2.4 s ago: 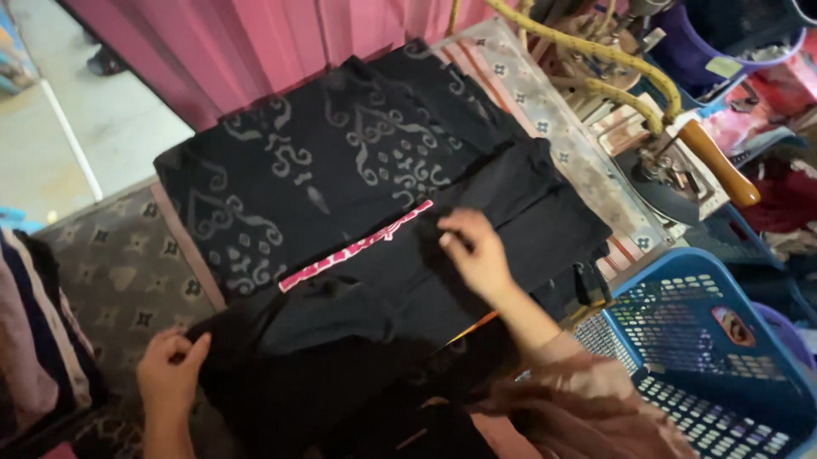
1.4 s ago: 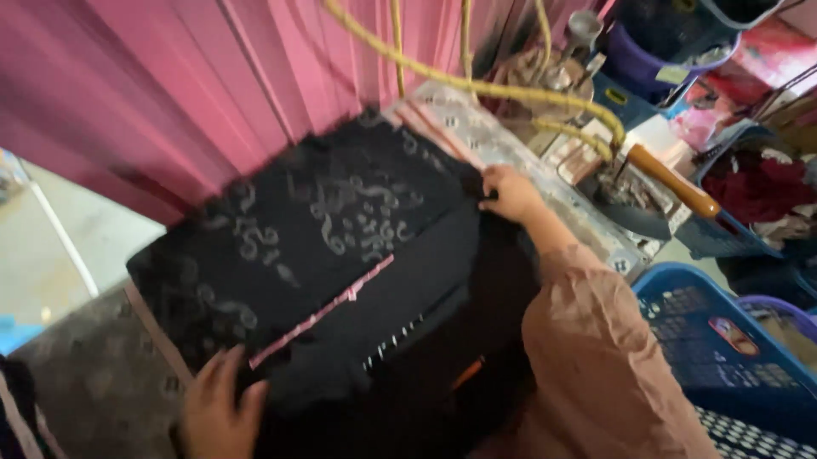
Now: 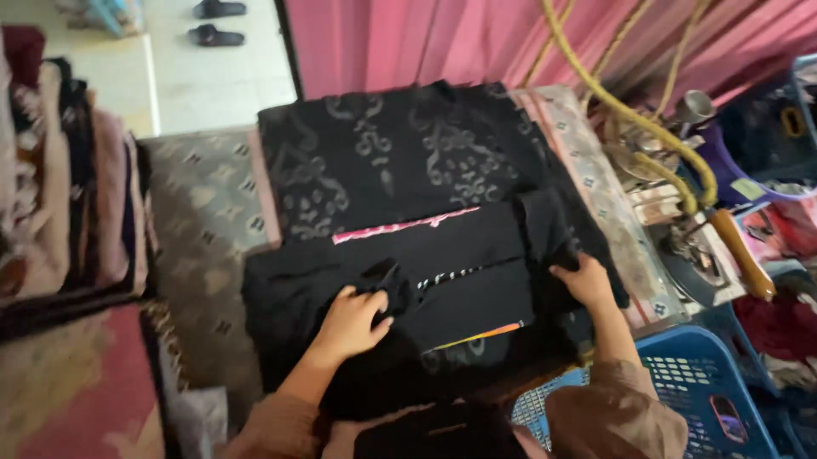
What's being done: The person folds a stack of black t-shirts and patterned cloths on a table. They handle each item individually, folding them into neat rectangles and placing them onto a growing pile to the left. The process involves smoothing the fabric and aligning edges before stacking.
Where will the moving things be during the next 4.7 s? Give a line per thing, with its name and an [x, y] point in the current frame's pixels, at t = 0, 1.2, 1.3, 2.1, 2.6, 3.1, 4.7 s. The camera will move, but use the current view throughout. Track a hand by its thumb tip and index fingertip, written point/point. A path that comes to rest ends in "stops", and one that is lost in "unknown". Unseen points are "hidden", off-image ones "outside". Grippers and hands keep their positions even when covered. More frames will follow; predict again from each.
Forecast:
black t-shirt with orange and pink print: [415, 293] [373, 304] [367, 307] [377, 310] [376, 302] [366, 326] [280, 335]
left hand: [388, 318]/[380, 308] [303, 260]/[272, 247] [301, 267]/[279, 254] [306, 310]/[280, 287] [350, 389]/[327, 373] [298, 443]/[284, 424] outside/[45, 448]
right hand: [552, 268]/[572, 259] [335, 418]/[308, 381] [341, 385]/[315, 365] [488, 320]/[481, 302] [455, 304]/[456, 294] [456, 349]/[451, 340] [394, 295]/[383, 276]

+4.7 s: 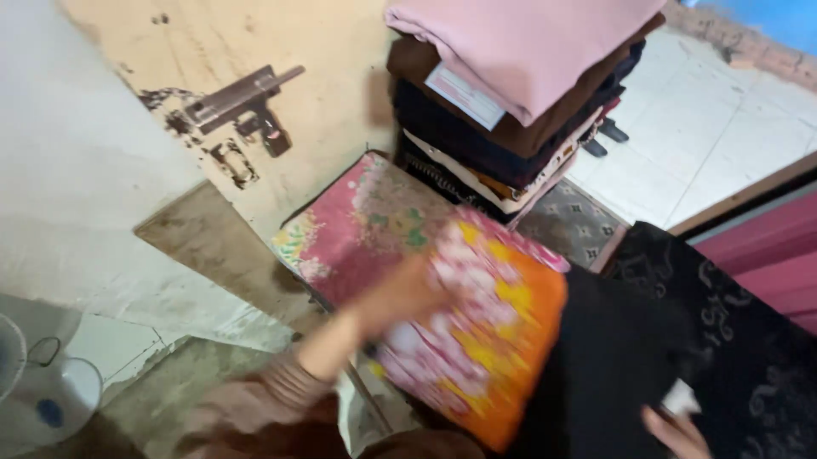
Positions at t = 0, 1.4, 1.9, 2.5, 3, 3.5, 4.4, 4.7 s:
black t-shirt with orange and pink print: [543, 344] [406, 258] [386, 255] [421, 247] stops
black cloth with grey ornamental pattern: [721, 338] [721, 338] [721, 338] outside outside outside [733, 452] [726, 441]
left hand: [464, 295]/[473, 262] [438, 219]/[445, 188] [428, 227]/[430, 198] [515, 446]/[494, 421] outside unknown
right hand: [629, 425]/[627, 402] [473, 302]/[506, 274] [499, 409]/[509, 368] outside outside outside outside outside

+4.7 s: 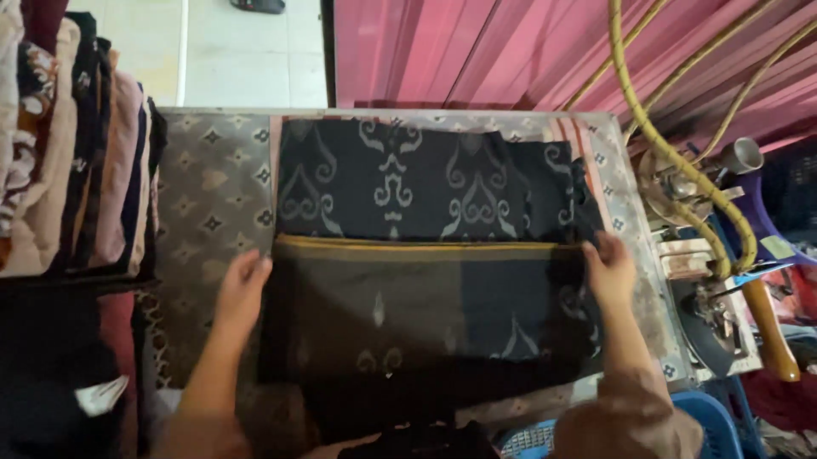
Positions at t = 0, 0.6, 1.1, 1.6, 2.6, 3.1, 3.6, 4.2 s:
black cloth with grey ornamental pattern: [428, 255] [424, 230] [429, 276] [429, 285] [428, 292] [428, 292] [430, 288] [378, 295]
left hand: [267, 265]/[259, 256] [302, 139]/[300, 133] [260, 234]/[281, 231] [291, 231]/[262, 184] [411, 263]/[414, 221] [347, 267]/[336, 229] [440, 328]/[444, 290] [356, 256]/[364, 259]
right hand: [585, 244]/[601, 233] [560, 164]/[569, 162] [587, 248]/[585, 233] [599, 245]/[598, 235] [461, 260]/[469, 217] [550, 261]/[580, 247] [555, 258]/[557, 247] [392, 294]/[386, 264]

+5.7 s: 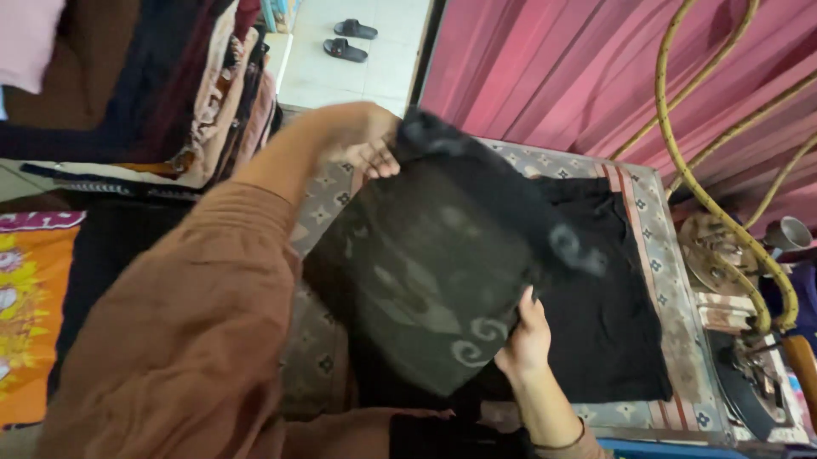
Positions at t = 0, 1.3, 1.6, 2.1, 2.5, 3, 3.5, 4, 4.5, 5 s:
black cloth with grey ornamental pattern: [440, 255] [437, 288] [475, 321] [471, 310] [496, 355] [479, 345] [474, 332] [484, 350] [484, 343] [491, 338]
left hand: [399, 136]/[394, 157] [369, 313]/[353, 313] [417, 383]/[414, 388] [420, 288]/[409, 281] [426, 359]/[427, 353] [388, 326]/[385, 317] [378, 328]/[377, 311] [413, 326]/[409, 318] [432, 301]/[419, 299] [436, 296]/[443, 290]
right hand: [519, 286]/[501, 272] [487, 377]/[495, 370] [567, 371]/[577, 368] [504, 384]/[492, 374] [574, 401]/[556, 381] [549, 400]/[549, 391] [528, 412]/[526, 401] [589, 374]/[593, 376] [598, 348]/[599, 365] [571, 403]/[573, 385]

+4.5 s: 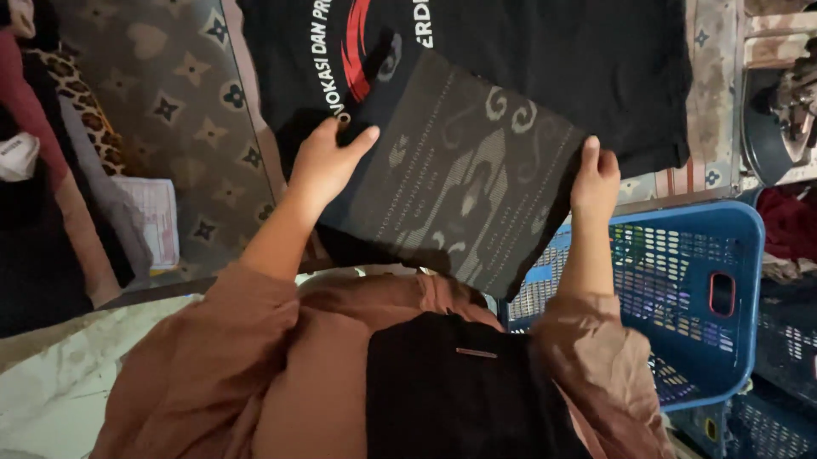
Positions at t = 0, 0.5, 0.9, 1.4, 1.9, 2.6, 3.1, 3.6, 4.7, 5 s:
black cloth with grey ornamental pattern: [453, 172] [469, 162] [498, 115] outside [65, 158] outside stops
black t-shirt with red crescent and white lettering: [485, 45] [485, 45] [485, 45] [485, 45] [485, 45] [485, 45] [454, 48] [483, 55] [468, 11] outside
left hand: [373, 133]/[353, 132] [376, 125]/[386, 112] [281, 159]/[290, 128] outside outside [127, 255]/[107, 229] [295, 181]/[272, 180] [357, 235]/[359, 239] [275, 80]/[258, 86] outside
right hand: [590, 142]/[585, 161] [562, 218]/[561, 194] [585, 220]/[576, 191] outside [14, 196]/outside [520, 193]/[523, 173] [641, 146]/[661, 149] [661, 175]/[670, 163] [680, 4]/[690, 1] outside

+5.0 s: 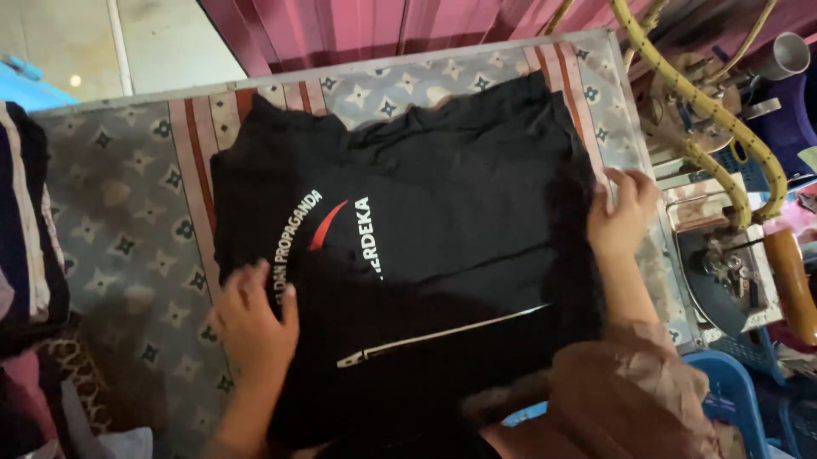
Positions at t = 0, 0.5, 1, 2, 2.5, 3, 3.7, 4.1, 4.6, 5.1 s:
black t-shirt with red crescent and white lettering: [408, 255] [396, 241] [400, 248] [408, 267] [407, 255] [407, 251] [413, 244] stops
left hand: [286, 285]/[255, 260] [230, 149]/[214, 139] [227, 178]/[217, 168] [237, 226]/[205, 246] [223, 240]/[207, 242] [240, 216]/[223, 209] [319, 226]/[303, 185] [347, 256]/[335, 208] [366, 276]/[363, 232] [365, 275]/[363, 229]
right hand: [598, 186]/[604, 173] [547, 98]/[549, 95] [577, 122]/[584, 118] [558, 151]/[579, 159] [583, 140]/[576, 138] [544, 158]/[560, 124] [550, 159]/[553, 101] [557, 190]/[555, 130] [557, 172]/[577, 152] [549, 183]/[582, 181]

